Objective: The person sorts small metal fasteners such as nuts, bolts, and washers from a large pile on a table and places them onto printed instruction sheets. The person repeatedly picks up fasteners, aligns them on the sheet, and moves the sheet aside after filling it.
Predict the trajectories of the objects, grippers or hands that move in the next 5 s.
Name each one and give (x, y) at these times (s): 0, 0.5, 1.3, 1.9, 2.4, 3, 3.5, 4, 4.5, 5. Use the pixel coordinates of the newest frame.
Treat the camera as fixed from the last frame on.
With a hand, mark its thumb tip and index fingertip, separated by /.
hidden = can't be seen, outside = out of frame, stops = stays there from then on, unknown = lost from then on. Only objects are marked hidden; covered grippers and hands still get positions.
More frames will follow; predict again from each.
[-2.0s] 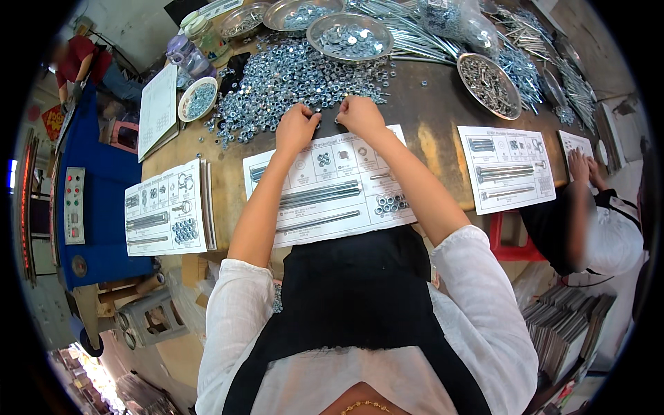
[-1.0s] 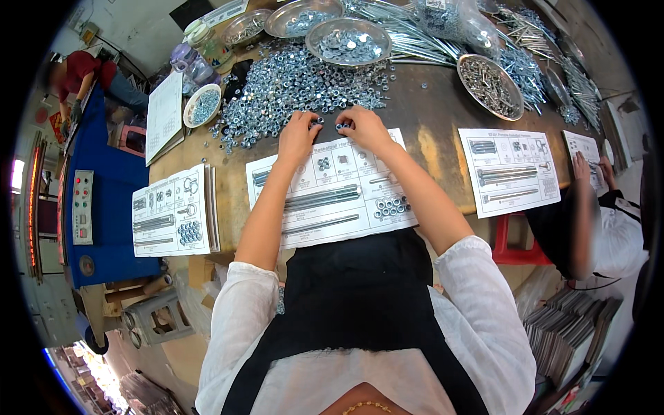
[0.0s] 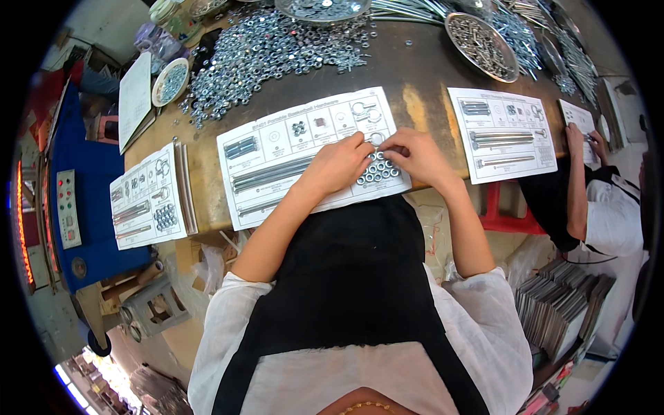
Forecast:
small silver lock nut: hidden hidden (319, 84) (315, 104) (317, 117) (298, 123) hidden hidden hidden hidden
small silver lock nut: hidden hidden (347, 84) (340, 90) (340, 105) (321, 122) hidden hidden hidden hidden
small stack of silver washers: hidden hidden hidden hidden hidden hidden hidden hidden outside (320, 135)
left hand: (366, 162)/(369, 154) (353, 104)/(351, 100) (312, 84)/(309, 75) (316, 111)/(316, 102) (317, 118)/(311, 117) (297, 123)/(295, 122) (254, 153)/(253, 152) (226, 189)/(225, 185) (237, 182)/(236, 177) (319, 139)/(302, 127)
right hand: (388, 156)/(384, 148) (386, 96)/(380, 89) (353, 88)/(354, 79) (341, 92)/(343, 86) (343, 105)/(347, 98) (327, 126)/(331, 119) (335, 4)/(328, 3) (326, 9)/(322, 0) outside (319, 113)/(302, 103)

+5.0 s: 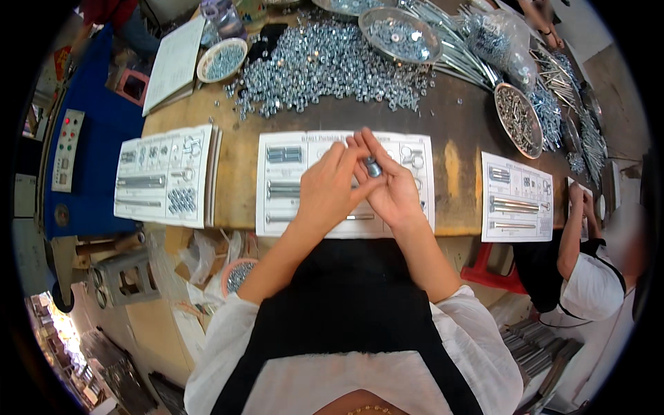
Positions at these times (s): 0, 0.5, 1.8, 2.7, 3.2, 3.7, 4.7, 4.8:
small stack of silver washers: (372, 167) (345, 244) (347, 213) (350, 207) (361, 206) (357, 207) (319, 151) (319, 151)
left hand: (375, 172)/(364, 156) (336, 253)/(344, 244) (342, 222)/(353, 203) (316, 151)/(315, 140) (354, 214)/(366, 198) (341, 202)/(339, 183) (273, 174)/(267, 169) (252, 195)/(246, 192)
right hand: (380, 147)/(363, 131) (347, 256)/(331, 244) (350, 222)/(349, 213) (352, 216)/(348, 210) (360, 217)/(360, 206) (357, 217)/(354, 208) (438, 176)/(438, 167) (438, 186)/(443, 170)

